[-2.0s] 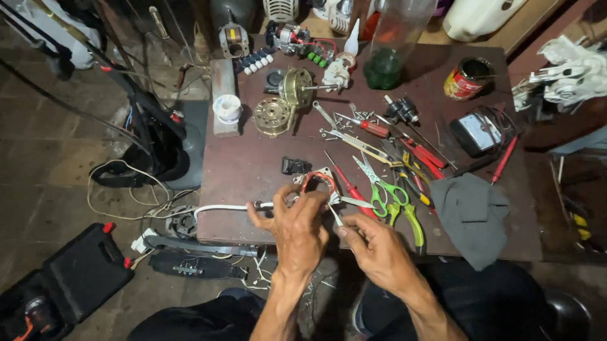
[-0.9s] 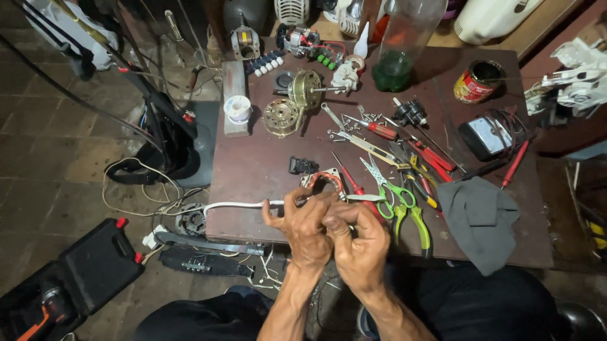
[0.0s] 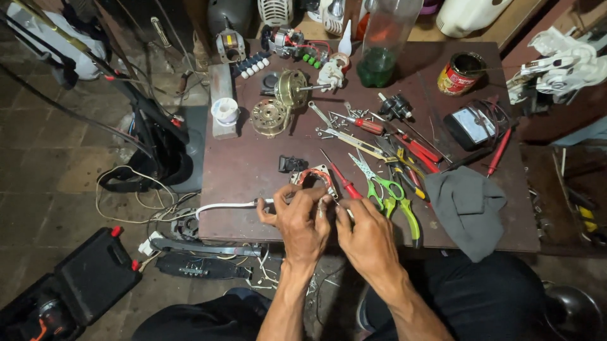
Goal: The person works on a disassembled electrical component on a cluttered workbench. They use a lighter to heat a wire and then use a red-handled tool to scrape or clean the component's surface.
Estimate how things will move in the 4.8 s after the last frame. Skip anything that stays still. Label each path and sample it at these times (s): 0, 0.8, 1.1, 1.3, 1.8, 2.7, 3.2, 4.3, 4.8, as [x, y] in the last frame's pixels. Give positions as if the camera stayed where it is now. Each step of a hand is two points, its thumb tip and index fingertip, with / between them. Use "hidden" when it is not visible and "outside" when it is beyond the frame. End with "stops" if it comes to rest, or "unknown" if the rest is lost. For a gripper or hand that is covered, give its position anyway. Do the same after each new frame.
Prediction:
short white tying string: [347, 212] [340, 216] [336, 199] [341, 198] [333, 193] hidden hidden [350, 194] [348, 199]
left hand: [326, 195]/[327, 199] [331, 206]/[327, 205] [329, 199]/[323, 203] [331, 197]/[330, 194] [321, 199]/[318, 190] [318, 194]/[312, 189] [320, 189]/[319, 193] [335, 179]/[315, 198] [321, 172]/[320, 191]
right hand: [337, 211]/[339, 207] [333, 185]/[323, 188] [337, 212]/[340, 196] [347, 202]/[338, 198] [337, 187]/[325, 194] [336, 196]/[330, 191] [330, 208]/[341, 190] [345, 196]/[345, 193] [348, 202]/[346, 202]

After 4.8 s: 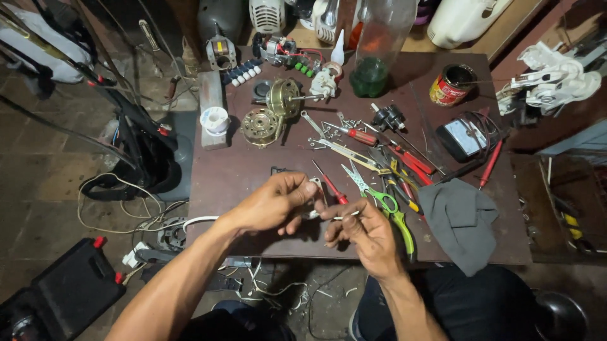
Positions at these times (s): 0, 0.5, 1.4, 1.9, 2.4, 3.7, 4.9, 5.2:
short white tying string: [343, 216] [324, 220] [325, 221] [326, 222] [326, 226] [312, 215] [320, 211] [321, 215]
left hand: [315, 188]/[314, 207] [316, 205]/[300, 210] [313, 212]/[307, 209] [288, 208]/[304, 199] [291, 200]/[286, 208] [308, 220]/[315, 225] [311, 215]/[316, 220] [314, 215]/[318, 220]
right hand: [344, 219]/[342, 218] [333, 224]/[333, 228] [338, 229]/[338, 223] [334, 234]/[334, 221] [339, 233]/[336, 234] [312, 210]/[306, 210] [324, 215]/[322, 209] [324, 225]/[327, 219]

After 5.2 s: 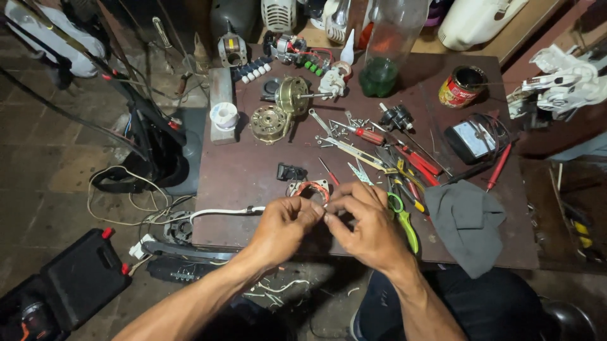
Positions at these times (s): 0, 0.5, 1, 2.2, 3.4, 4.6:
copper-wound motor stator with white cable: [309, 193] [309, 193] [312, 197] [308, 200] [320, 199] [317, 201]
green-handled scissors: [377, 189] [377, 189] [377, 189] [377, 189] [371, 187] [337, 252]
left hand: [318, 210]/[321, 216] [307, 228]/[307, 244] [307, 243]/[304, 240] [305, 241]/[320, 245] [325, 236]/[330, 191] [322, 213]/[320, 206]
right hand: [328, 221]/[331, 215] [337, 194]/[341, 192] [327, 200]/[330, 189] [343, 193]/[327, 193] [375, 207]/[385, 197] [334, 284]/[348, 268]

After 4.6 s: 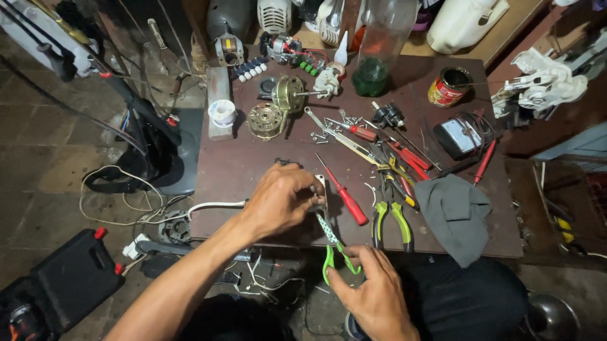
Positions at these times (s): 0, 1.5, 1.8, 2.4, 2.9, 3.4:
short white tying string: [317, 207] [315, 307] hidden hidden hidden hidden
green-handled scissors: [334, 244] [386, 191] [379, 192] stops
gray cloth: [454, 214] [454, 214] [454, 214] [454, 214] [454, 205] [460, 186]
left hand: [320, 204]/[318, 198] [292, 321]/[304, 317] [275, 231]/[278, 235] [103, 160]/[106, 191] [140, 208]/[133, 220] [165, 202]/[156, 211]
right hand: [331, 273]/[344, 258] [401, 209]/[389, 196] [382, 205]/[394, 223] [405, 234]/[408, 245] [473, 206]/[478, 200] [477, 184]/[486, 174]

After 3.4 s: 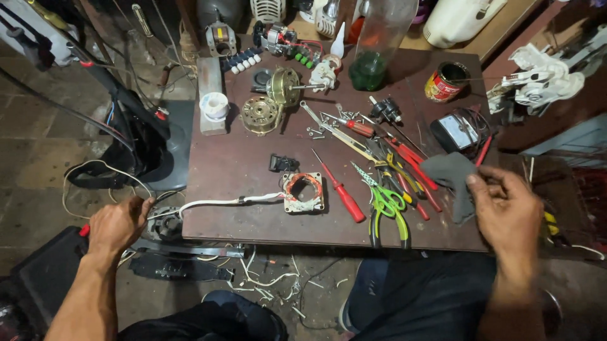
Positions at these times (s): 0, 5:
right hand: [473, 180]/[482, 170] [424, 207]/[434, 195]

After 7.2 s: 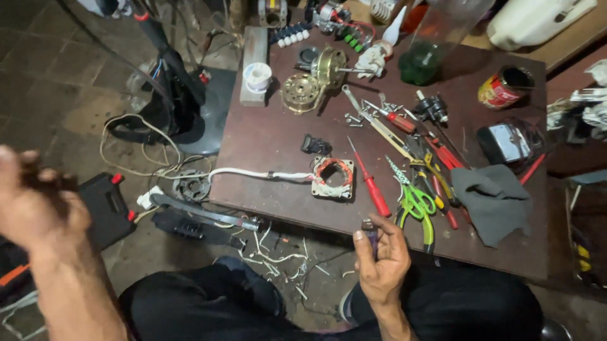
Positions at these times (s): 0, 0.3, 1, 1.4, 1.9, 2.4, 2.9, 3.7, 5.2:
blue lighter: [371, 236] [363, 238] [351, 221] [352, 212] [345, 217] [353, 211] [347, 216] [351, 212] [357, 177]
left hand: [13, 155]/[14, 161] [13, 259]/outside [115, 190]/[105, 190] [123, 187]/[111, 188] [124, 186]/[114, 187] [124, 186]/[114, 187] [127, 185]/[116, 185] [133, 184]/[122, 183] [141, 184]/[132, 185]
right hand: [359, 234]/[370, 219] [349, 232]/[362, 219] [337, 217]/[352, 215] [338, 207]/[354, 199] [331, 212]/[346, 205] [338, 206]/[354, 198] [333, 213]/[348, 204] [340, 206]/[353, 198] [363, 167]/[372, 159]

